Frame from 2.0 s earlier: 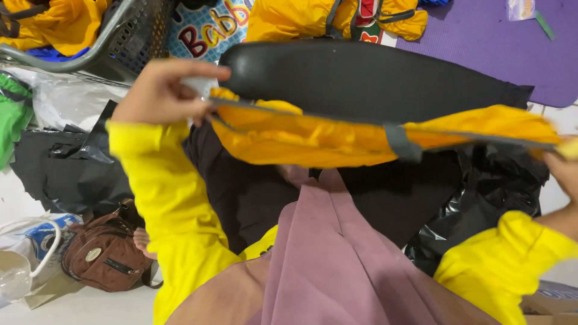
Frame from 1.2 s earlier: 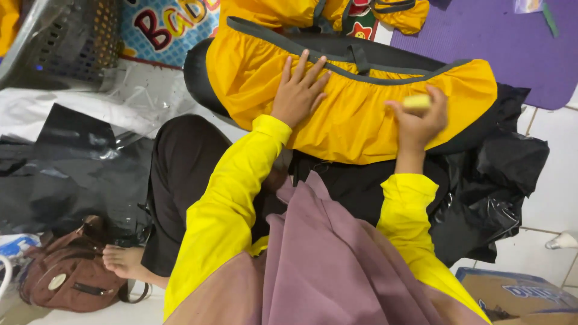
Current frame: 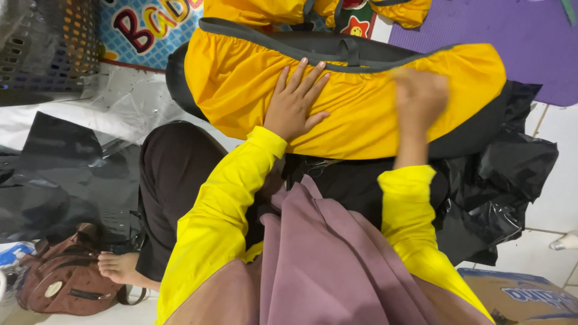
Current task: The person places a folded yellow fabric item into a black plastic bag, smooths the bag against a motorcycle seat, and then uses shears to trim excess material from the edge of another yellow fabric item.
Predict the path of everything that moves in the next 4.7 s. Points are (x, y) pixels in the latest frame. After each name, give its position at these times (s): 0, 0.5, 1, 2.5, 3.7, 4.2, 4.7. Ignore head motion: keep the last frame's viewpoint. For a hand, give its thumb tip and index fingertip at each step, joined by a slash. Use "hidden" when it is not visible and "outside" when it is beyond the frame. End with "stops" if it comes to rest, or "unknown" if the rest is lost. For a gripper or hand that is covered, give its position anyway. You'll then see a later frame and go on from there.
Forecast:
yellow fabric cover with gray trim: (343, 104) (350, 94) (357, 101) (343, 91) (335, 101) (332, 91) (359, 94)
small yellow sponge: (398, 73) (328, 113) (399, 90) hidden (261, 108) (394, 95) (488, 109)
left hand: (331, 112)/(328, 71) (333, 110)/(330, 70) (337, 137)/(341, 108) (223, 65)/(219, 41) (215, 63)/(211, 45) (246, 71)/(235, 51) (320, 102)/(313, 71)
right hand: (398, 80)/(399, 75) (336, 110)/(338, 110) (395, 93)/(406, 90) (268, 58)/(269, 57) (271, 109)/(272, 104) (389, 101)/(396, 96) (495, 102)/(507, 96)

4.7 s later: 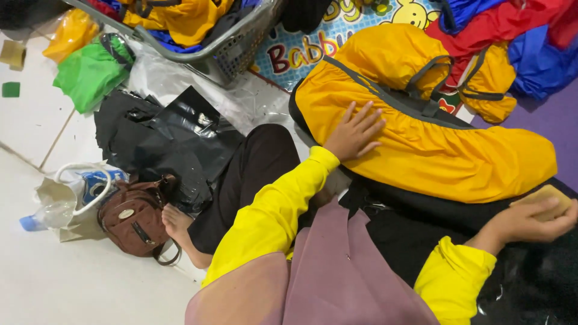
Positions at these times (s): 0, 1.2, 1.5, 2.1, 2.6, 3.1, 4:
yellow fabric cover with gray trim: (420, 149) (422, 144) (410, 133) (413, 137) (401, 131) (394, 131) (388, 131)
small yellow sponge: (542, 200) (553, 220) (525, 197) (500, 234) (445, 197) (458, 165) (471, 164)
left hand: (383, 145)/(386, 119) (426, 199)/(441, 174) (454, 186)/(472, 159) (469, 197)/(497, 169) (431, 166)/(440, 150) (416, 166)/(439, 152) (416, 175)/(430, 149)
right hand: (550, 195)/(563, 194) outside (513, 185)/(560, 196) (524, 213)/(515, 200) (434, 186)/(451, 188) (445, 170)/(460, 158) (457, 160)/(470, 156)

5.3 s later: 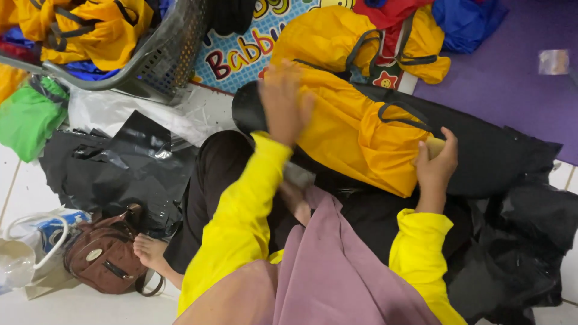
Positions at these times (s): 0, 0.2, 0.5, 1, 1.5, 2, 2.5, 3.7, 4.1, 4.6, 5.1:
yellow fabric cover with gray trim: (352, 126) (344, 121) (343, 122) (343, 122) (346, 121) (341, 119) (365, 132) stops
small yellow sponge: (435, 146) (413, 143) (421, 143) (385, 146) hidden hidden hidden hidden (393, 132) (413, 127) (429, 167)
left hand: (317, 96)/(309, 74) (378, 173)/(391, 144) (373, 185)/(387, 162) (372, 183)/(376, 170) (369, 168)/(370, 147) (280, 81)/(272, 71) (342, 144)/(349, 144) (368, 172)/(374, 151) (368, 171)/(378, 148) (368, 171)/(377, 148) (374, 205)/(393, 166)
right hand: (422, 145)/(443, 129) (407, 141)/(420, 124) (403, 138)/(420, 130) (384, 146)/(386, 139) (396, 148)/(393, 142) (361, 142)/(377, 115) (364, 145)/(379, 131) (375, 127)/(375, 119) (386, 131)/(395, 122) (408, 130)/(417, 122) (412, 161)/(443, 152)

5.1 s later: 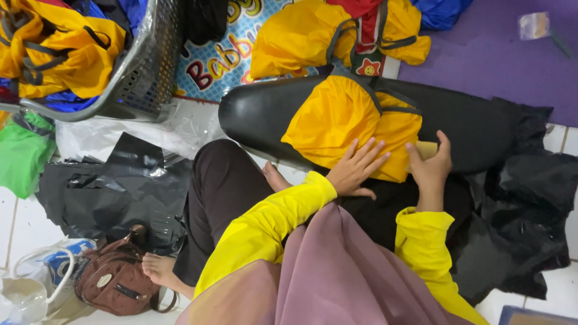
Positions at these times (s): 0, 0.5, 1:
yellow fabric cover with gray trim: (352, 126) (333, 123) (313, 132)
small yellow sponge: (426, 150) (402, 153) hidden
left hand: (376, 197)/(389, 155) (334, 157)/(334, 144) (299, 145)/(282, 139)
right hand: (408, 147)/(438, 133) (392, 142)/(403, 126) (325, 134)/(312, 125)

